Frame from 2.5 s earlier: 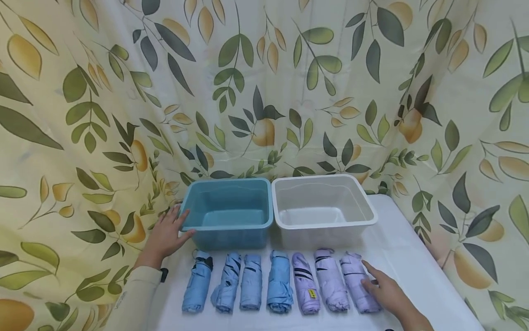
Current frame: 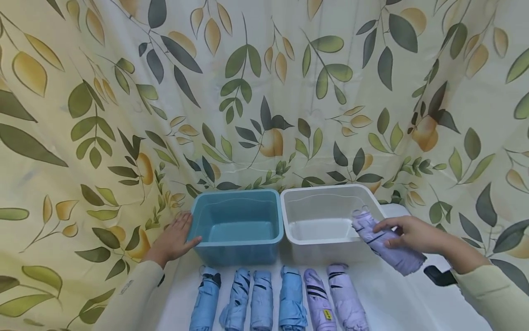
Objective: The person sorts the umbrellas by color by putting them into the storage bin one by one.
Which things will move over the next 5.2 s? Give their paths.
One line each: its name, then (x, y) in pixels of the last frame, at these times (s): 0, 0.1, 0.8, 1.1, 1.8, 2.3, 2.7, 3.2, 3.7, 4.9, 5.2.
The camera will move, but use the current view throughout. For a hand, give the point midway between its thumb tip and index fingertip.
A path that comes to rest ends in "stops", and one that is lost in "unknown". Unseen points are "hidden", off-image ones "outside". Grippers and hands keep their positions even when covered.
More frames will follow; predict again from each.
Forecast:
purple folded umbrella: (388, 243) (381, 231) (336, 210) (333, 215) (313, 227) (309, 229) (304, 231) (298, 230) stops
right hand: (387, 238) (380, 228) (337, 205) (336, 211) (321, 226) (321, 230) (313, 230) (305, 228) (319, 207) (365, 232) (368, 252)

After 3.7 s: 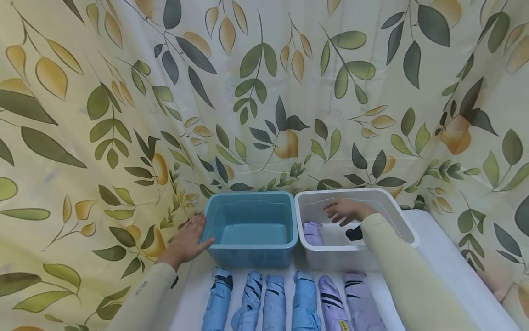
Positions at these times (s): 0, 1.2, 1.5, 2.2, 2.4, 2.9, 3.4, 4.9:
purple folded umbrella: (362, 303) (362, 303) (362, 303) (362, 303) (361, 301) (361, 302) (357, 299) (372, 219)
right hand: (335, 211) (387, 241) (390, 262) (375, 304) (370, 302) (364, 301) (367, 305) (381, 214)

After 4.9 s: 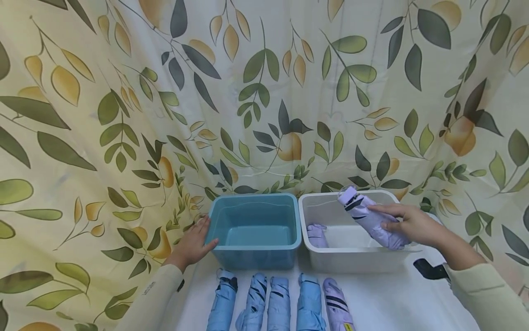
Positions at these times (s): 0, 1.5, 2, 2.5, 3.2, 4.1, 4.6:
purple folded umbrella: (373, 219) (345, 233) (340, 236) stops
right hand: (384, 216) (355, 229) (354, 235) (352, 242) (347, 236) (354, 226) (361, 258)

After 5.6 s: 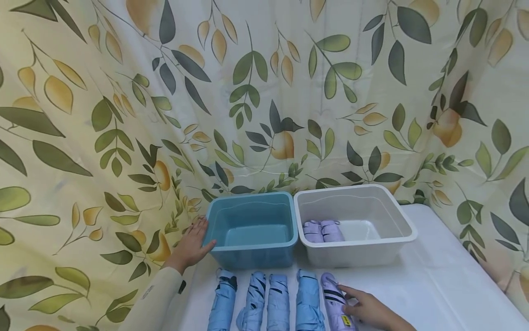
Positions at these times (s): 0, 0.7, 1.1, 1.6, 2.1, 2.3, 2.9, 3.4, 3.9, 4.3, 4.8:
purple folded umbrella with yellow tag: (336, 303) (332, 301) (334, 300) (350, 296) (374, 273) (379, 256) (375, 211) (354, 201) (358, 209) (357, 216) (354, 226)
right hand: (348, 297) (334, 298) (338, 298) (358, 294) (383, 268) (387, 252) (380, 207) (357, 197) (361, 206) (361, 214) (362, 223)

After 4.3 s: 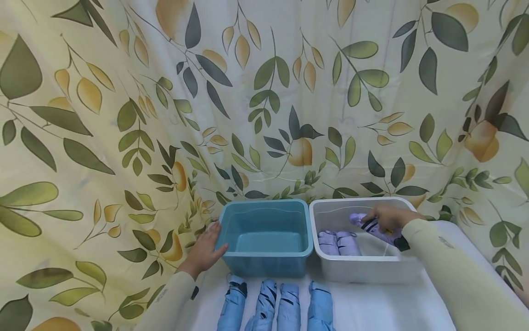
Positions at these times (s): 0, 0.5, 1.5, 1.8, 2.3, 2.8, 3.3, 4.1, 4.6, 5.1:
purple folded umbrella with yellow tag: (377, 229) (372, 239) (369, 243) (369, 244) (366, 243) (374, 244) stops
right hand: (381, 227) (381, 237) (380, 245) (376, 242) (372, 242) (381, 232) (400, 224) (418, 217) (422, 232) unknown

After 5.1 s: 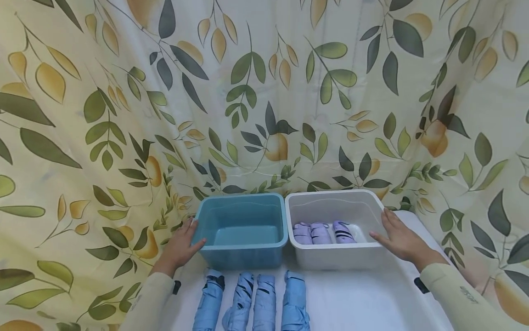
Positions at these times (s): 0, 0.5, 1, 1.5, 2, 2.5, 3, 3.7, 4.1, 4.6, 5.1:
blue folded umbrella: (209, 302) (209, 302) (209, 302) (213, 296) (215, 297) (217, 297) (218, 300) (218, 302) (205, 288) (199, 258) (213, 222)
left hand: (211, 230) (203, 242) (207, 270) (220, 285) (229, 295) (230, 299) (228, 306) (227, 310) (220, 294) (214, 263) (228, 226)

